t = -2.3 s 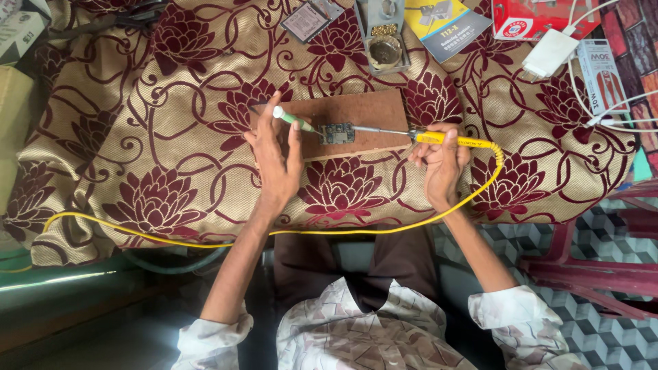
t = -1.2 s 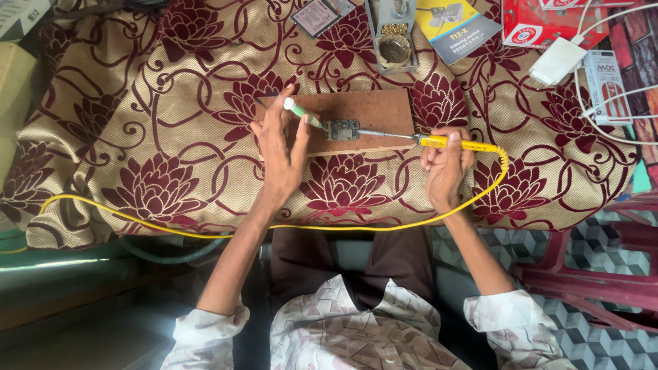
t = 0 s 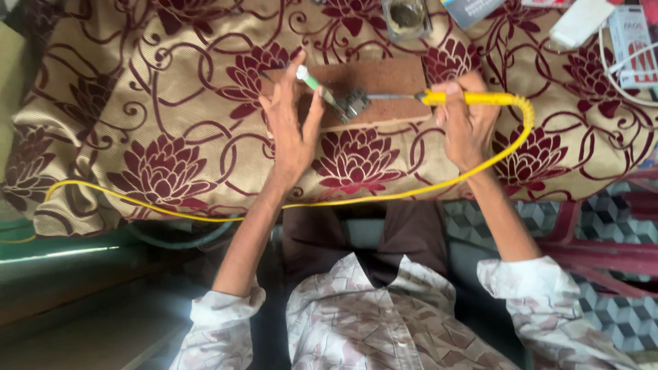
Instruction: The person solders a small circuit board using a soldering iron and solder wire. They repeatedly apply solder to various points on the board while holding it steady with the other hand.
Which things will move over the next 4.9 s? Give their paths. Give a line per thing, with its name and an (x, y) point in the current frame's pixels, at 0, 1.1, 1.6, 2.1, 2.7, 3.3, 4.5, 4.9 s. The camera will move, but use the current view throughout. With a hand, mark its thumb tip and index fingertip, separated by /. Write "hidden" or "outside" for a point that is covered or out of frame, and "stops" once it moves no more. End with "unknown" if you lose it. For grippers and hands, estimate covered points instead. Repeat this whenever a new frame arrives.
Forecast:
yellow soldering iron: (440, 98) (444, 115) (456, 116) (461, 115) (457, 115) (437, 108) (428, 64) (420, 43)
green and white screwdriver: (317, 87) (312, 84) (313, 83) (323, 81) (325, 80) (316, 88) (325, 99) (318, 92)
left hand: (321, 94)/(300, 55) (310, 90)/(294, 61) (318, 88)/(298, 61) (329, 89)/(314, 57) (330, 86)/(314, 56) (323, 95)/(305, 64) (328, 101)/(316, 71) (324, 97)/(309, 62)
right hand: (454, 85)/(443, 94) (471, 107)/(444, 108) (488, 113)/(457, 109) (493, 110)/(462, 108) (483, 106)/(460, 109) (451, 93)/(439, 104) (416, 49)/(428, 71) (405, 29)/(415, 44)

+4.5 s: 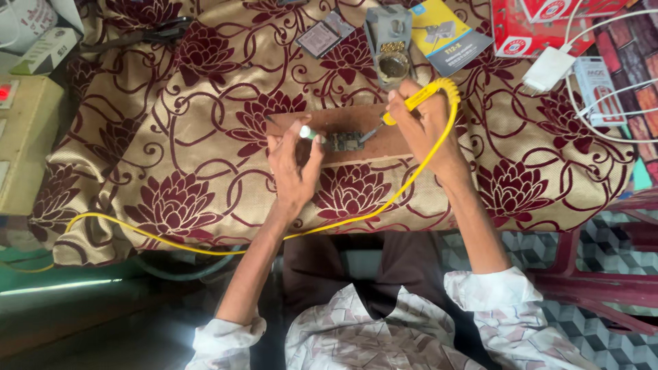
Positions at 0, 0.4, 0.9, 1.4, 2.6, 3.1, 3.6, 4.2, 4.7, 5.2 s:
yellow soldering iron: (401, 109) (392, 93) (397, 110) (409, 142) (437, 107) (462, 121) (453, 161) (457, 178) stops
green and white screwdriver: (316, 138) (310, 133) (303, 141) (300, 149) (300, 148) (310, 149) (318, 150) (330, 157) (342, 159) (336, 164)
small circuit board: (347, 142) (347, 142) (345, 148) (351, 150) (351, 150) (351, 150) (351, 150) (371, 156) (382, 168) (380, 169)
left hand: (318, 140)/(308, 115) (315, 136)/(302, 108) (307, 144)/(294, 116) (301, 151)/(285, 122) (299, 150)/(281, 125) (307, 148)/(293, 124) (318, 149)/(297, 126) (329, 152)/(328, 145) (341, 155)/(338, 148) (324, 171)/(325, 159)
right hand: (390, 97)/(402, 114) (379, 83)/(389, 94) (389, 98)/(401, 114) (401, 131)/(412, 145) (438, 100)/(438, 92) (458, 125)/(464, 112) (457, 168)/(461, 152) (467, 176)/(460, 169) (478, 178)/(464, 166) (475, 179)/(462, 172)

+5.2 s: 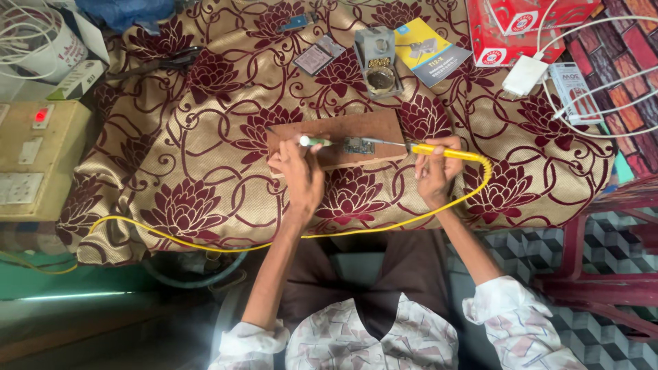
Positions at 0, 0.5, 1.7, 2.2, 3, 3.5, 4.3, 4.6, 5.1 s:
yellow soldering iron: (425, 149) (434, 143) (432, 148) (427, 138) (427, 112) (423, 117) stops
green and white screwdriver: (318, 142) (321, 135) (314, 139) (314, 133) (309, 112) stops
left hand: (308, 149)/(307, 137) (313, 147)/(316, 130) (309, 147)/(305, 131) (306, 146)/(307, 131) (302, 131)/(301, 120) (308, 126)/(305, 115) (308, 126)/(306, 114) (306, 126)/(306, 112) (307, 131)/(307, 118)
right hand: (439, 146)/(429, 143) (460, 134)/(444, 137) (446, 136)/(437, 145) (441, 127)/(438, 138) (446, 108)/(431, 111) (440, 108)/(428, 116) (435, 110)/(425, 118) (441, 107)/(427, 115) (434, 108)/(425, 117)

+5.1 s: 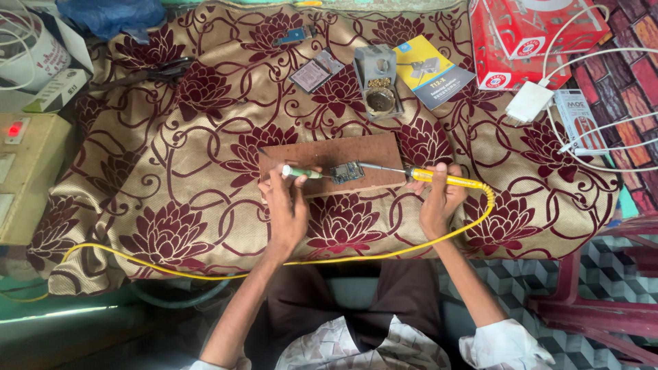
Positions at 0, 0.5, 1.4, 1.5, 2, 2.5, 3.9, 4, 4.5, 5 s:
yellow soldering iron: (424, 176) (435, 175) (430, 175) (431, 175) (427, 173) (430, 172) (441, 192) (442, 193) (437, 195) (436, 188)
green and white screwdriver: (302, 173) (316, 164) (314, 164) (314, 164) (314, 164) (314, 164) (307, 179) (306, 187) (323, 182) (314, 172)
left hand: (296, 183)/(296, 171) (303, 195)/(320, 184) (385, 250)/(399, 233) (376, 238)/(384, 219) (352, 213)/(353, 198) (368, 216)/(364, 206) (301, 183)/(293, 190) (303, 187)/(295, 195) (310, 180)/(321, 173) (306, 176)/(311, 165)
right hand: (440, 166)/(429, 173) (449, 166)/(439, 174) (446, 167)/(438, 174) (447, 166)/(439, 173) (443, 166)/(436, 173) (446, 164)/(436, 171) (460, 182)/(448, 190) (460, 183)/(449, 191) (453, 187)/(443, 194) (456, 184)/(444, 184)

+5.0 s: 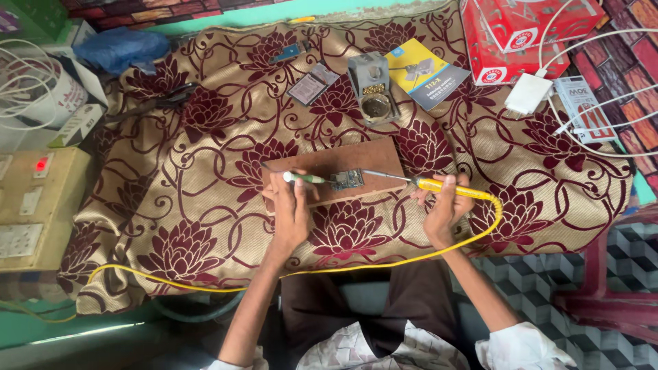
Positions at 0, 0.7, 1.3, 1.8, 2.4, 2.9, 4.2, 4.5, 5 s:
yellow soldering iron: (430, 185) (424, 178) (421, 177) (423, 180) (421, 179) (423, 179) (418, 184) (416, 182) (392, 145)
green and white screwdriver: (305, 179) (299, 173) (301, 174) (299, 173) (296, 179) (299, 178) (293, 181) (289, 182) (257, 199)
left hand: (298, 183)/(304, 172) (298, 179)/(298, 167) (298, 181)/(298, 168) (295, 175)/(299, 169) (287, 180)/(297, 175) (292, 179)/(301, 174) (286, 179)/(292, 174) (285, 183)/(287, 176) (252, 199)/(253, 196)
right hand: (449, 179)/(438, 180) (446, 168)/(431, 174) (438, 167)/(427, 173) (439, 167)/(431, 175) (439, 166)/(429, 176) (441, 167)/(431, 176) (435, 172)/(426, 180) (431, 172)/(422, 180) (396, 145)/(400, 135)

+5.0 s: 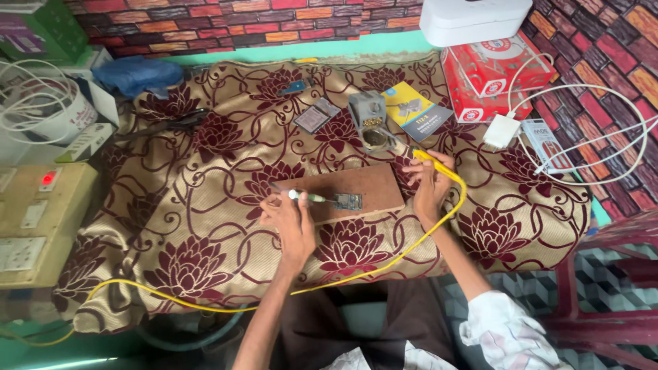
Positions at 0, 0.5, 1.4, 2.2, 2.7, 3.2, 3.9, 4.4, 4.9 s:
yellow soldering iron: (423, 155) (411, 162) (434, 221) (427, 220) (424, 219) (425, 219) (433, 217) (423, 215) (419, 211)
green and white screwdriver: (309, 196) (309, 207) (325, 215) (327, 222) (318, 215) (322, 214) (324, 211) (322, 201) (312, 204)
small circuit board: (349, 201) (349, 201) (349, 201) (354, 214) (353, 211) (361, 214) (361, 214) (357, 209) (351, 205)
left hand: (303, 198)/(300, 196) (305, 209)/(304, 206) (323, 214)/(315, 210) (322, 213)/(314, 213) (313, 214)/(311, 207) (319, 211)/(315, 205) (317, 210)/(317, 202) (318, 202)/(315, 199) (307, 205)/(306, 200)
right hand: (427, 154)/(428, 148) (410, 157)/(412, 148) (451, 210)/(440, 214) (440, 209)/(435, 218) (433, 212)/(430, 219) (435, 211)/(433, 220) (450, 207)/(439, 210) (438, 203)/(430, 211) (433, 203)/(424, 210)

